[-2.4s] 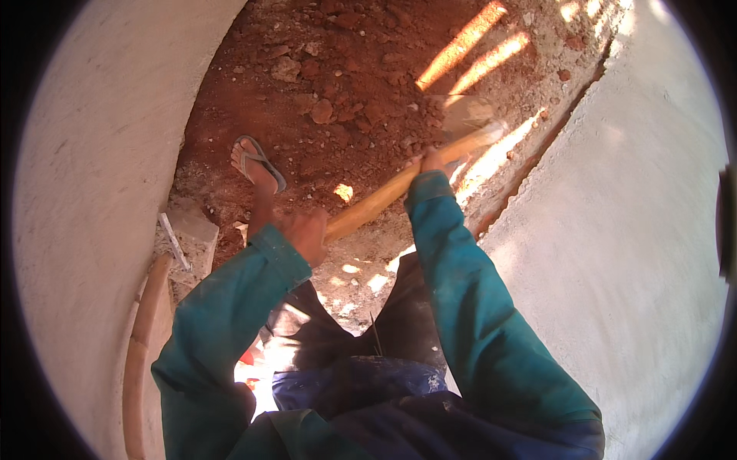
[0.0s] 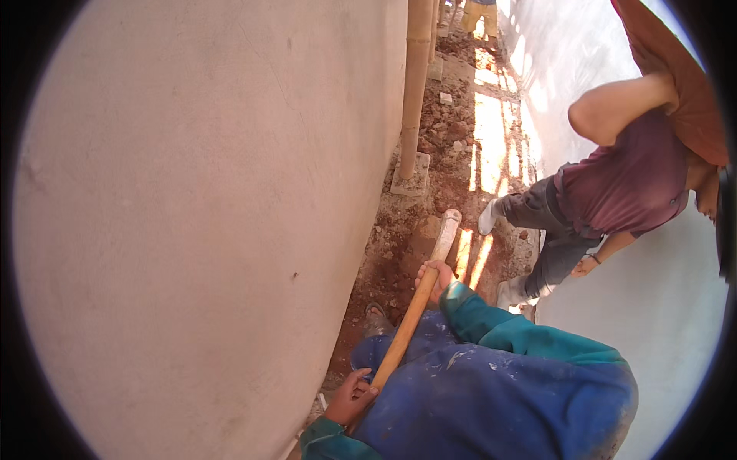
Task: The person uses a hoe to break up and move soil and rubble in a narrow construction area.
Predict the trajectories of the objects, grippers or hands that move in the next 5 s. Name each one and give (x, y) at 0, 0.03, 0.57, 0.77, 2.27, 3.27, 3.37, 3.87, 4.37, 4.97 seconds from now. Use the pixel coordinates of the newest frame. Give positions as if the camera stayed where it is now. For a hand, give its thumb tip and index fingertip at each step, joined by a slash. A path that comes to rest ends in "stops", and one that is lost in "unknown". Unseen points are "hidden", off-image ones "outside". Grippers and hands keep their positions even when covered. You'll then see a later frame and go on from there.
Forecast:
wooden-handled hoe: (423, 292) (420, 291) (448, 252) (474, 225) (497, 150) (460, 223) (458, 226) (478, 166) (459, 220) (442, 218)
left hand: (378, 391)/(370, 373) (373, 388)/(365, 369) (378, 315)/(370, 303) (413, 282)/(402, 270) (476, 207)/(470, 208) (457, 278)/(451, 280) (449, 292)/(443, 294) (466, 224)/(459, 225) (459, 287)/(454, 289) (434, 276)/(428, 278)
right hand: (430, 262)/(427, 265) (428, 261)/(426, 263) (471, 222)/(465, 223) (492, 202)/(487, 203) unknown

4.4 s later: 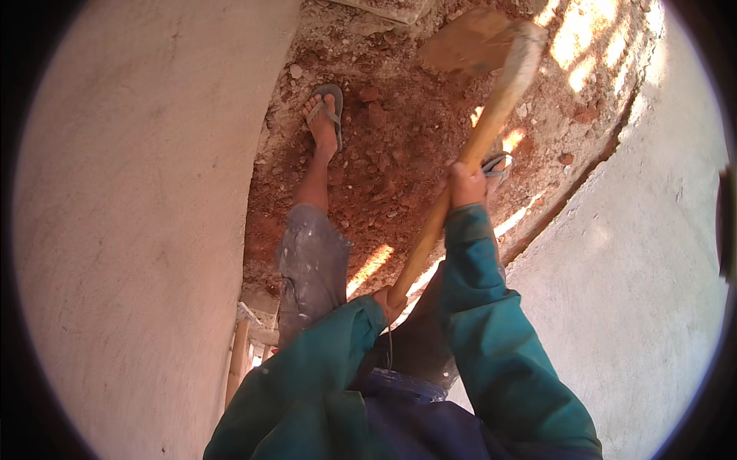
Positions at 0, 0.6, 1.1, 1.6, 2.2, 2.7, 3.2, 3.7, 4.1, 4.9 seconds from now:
wooden-handled hoe: (481, 138) (445, 107) (577, 111) (437, 150) (437, 134) (600, 132) (488, 104) (630, 124) (475, 112) (516, 83)
left hand: (410, 287)/(404, 274) (378, 247)/(368, 239) (420, 191)/(413, 179) (375, 295)/(368, 285) (380, 270)/(369, 263) (468, 228)/(461, 215) (421, 232)/(411, 221) (494, 170)/(487, 161) (430, 248)/(422, 237) (448, 214)/(440, 204)
right hand: (457, 158)/(457, 157) (439, 106)/(439, 111) (574, 78)/(572, 83) (411, 171)/(414, 168) (416, 137)/(419, 139) (601, 118)/(597, 114) (472, 105)/(471, 111) (647, 106)/(644, 106) (480, 118)/(481, 124) (513, 71)/(503, 83)

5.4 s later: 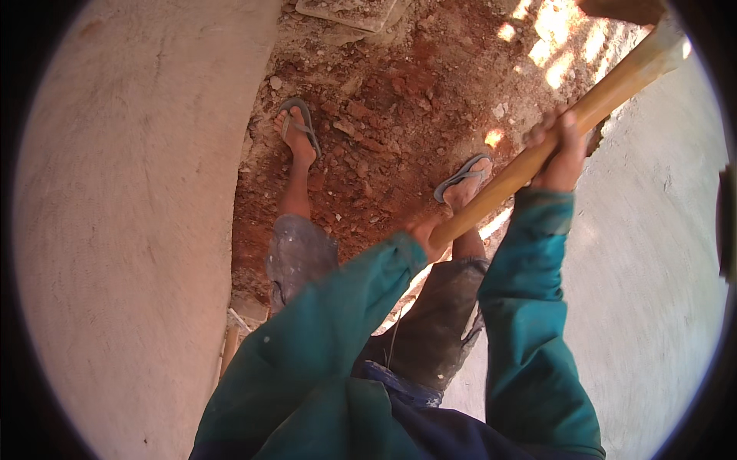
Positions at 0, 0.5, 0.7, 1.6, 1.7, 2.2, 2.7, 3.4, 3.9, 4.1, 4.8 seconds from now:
wooden-handled hoe: (573, 122) (456, 153) (443, 174) (480, 183) (526, 160) (503, 149) (543, 114) (495, 189) (626, 74) (522, 124) (631, 75)
left hand: (452, 245)/(447, 231) (408, 285)/(402, 271) (389, 322)/(384, 306) (412, 313)/(406, 305) (430, 287)/(425, 272) (444, 280)/(438, 269) (463, 251)/(457, 235) (416, 301)/(410, 291) (534, 152)/(528, 138) (469, 252)/(463, 239) (543, 143)/(535, 130)
right hand: (573, 118)/(562, 119) (436, 153)/(436, 163) (425, 193)/(425, 196) (459, 202)/(460, 204) (505, 171)/(504, 171) (491, 149)/(488, 157) (532, 109)/(530, 114) (479, 196)/(482, 195) (628, 40)/(624, 48) (504, 128)/(505, 133) (642, 39)/(638, 47)

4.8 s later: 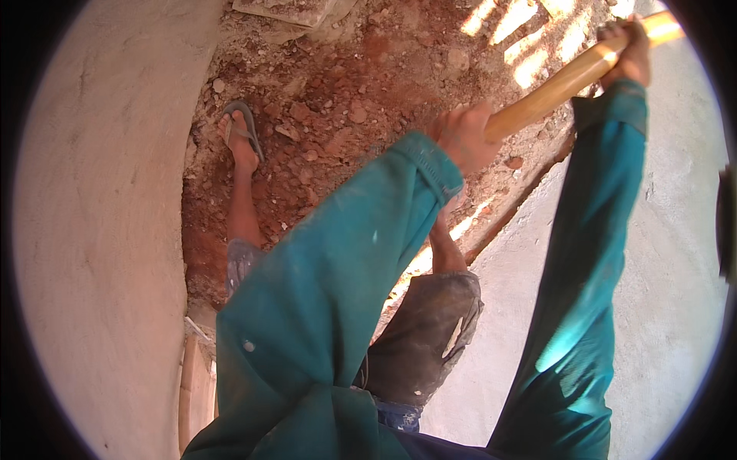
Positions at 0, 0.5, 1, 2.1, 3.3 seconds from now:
wooden-handled hoe: (603, 58) (523, 137) (473, 113) (401, 236) (543, 104)
left hand: (490, 142)/(479, 126) (392, 260)/(387, 247) (404, 240)/(396, 222) (336, 354)/(333, 347) (423, 221)/(418, 204)
right hand: (619, 19)/(614, 27) (508, 132)/(509, 130) (476, 105)/(474, 110) (378, 247)/(381, 246) (535, 81)/(533, 85)

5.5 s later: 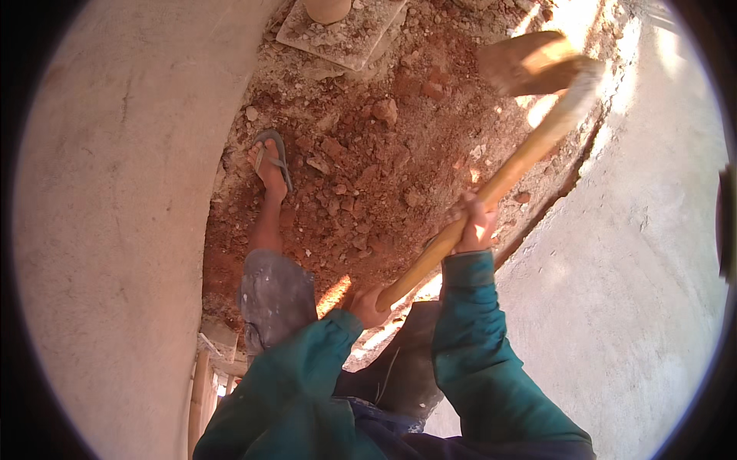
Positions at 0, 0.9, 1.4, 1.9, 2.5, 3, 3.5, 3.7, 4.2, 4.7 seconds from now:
wooden-handled hoe: (493, 190) (552, 146) (453, 133) (621, 108) (478, 198) (527, 102) (522, 164) (594, 97) (487, 170) (578, 105)
left hand: (394, 301)/(389, 281) (423, 235)/(417, 222) (404, 243)/(392, 230) (506, 162)/(496, 150) (378, 303)/(370, 289) (444, 208)/(436, 197) (410, 268)/(405, 252) (492, 177)/(484, 163) (407, 281)/(405, 268) (487, 185)/(480, 175)
right hand: (476, 189)/(479, 185) (533, 134)/(536, 130) (460, 119)/(457, 124) (644, 78)/(635, 78) (454, 197)/(459, 198) (529, 86)/(519, 95) (498, 163)/(502, 160) (605, 63)/(603, 66) (465, 177)/(467, 175) (578, 88)/(572, 90)

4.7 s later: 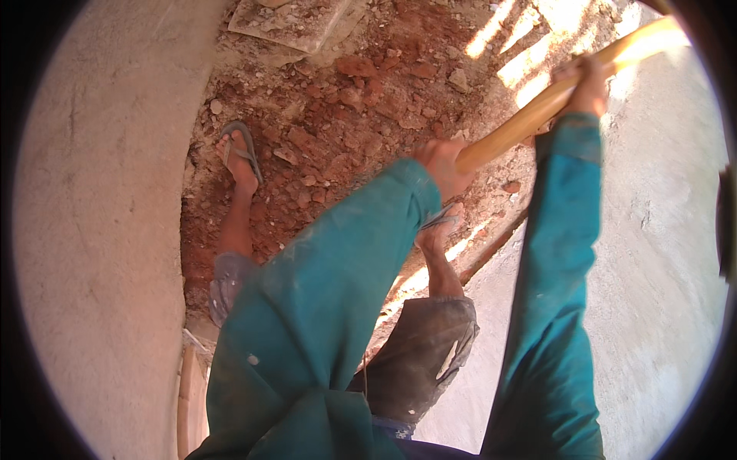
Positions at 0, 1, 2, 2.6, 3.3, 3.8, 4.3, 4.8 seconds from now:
wooden-handled hoe: (578, 80) (434, 65) (430, 116) (484, 14) (407, 189) (391, 144) (286, 277) (397, 375)
left hand: (468, 175)/(461, 163) (379, 189)/(372, 170) (352, 274)/(341, 254) (386, 162)/(377, 148) (329, 329)/(319, 308) (331, 276)/(323, 256) (205, 357)/(198, 344) (274, 448)/(260, 426)
right hand: (578, 60)/(570, 63) (431, 54)/(430, 62) (398, 125)/(402, 126) (467, 13)/(467, 29) (363, 213)/(370, 209) (379, 139)/(383, 146) (256, 280)/(262, 279) (384, 311)/(378, 299)

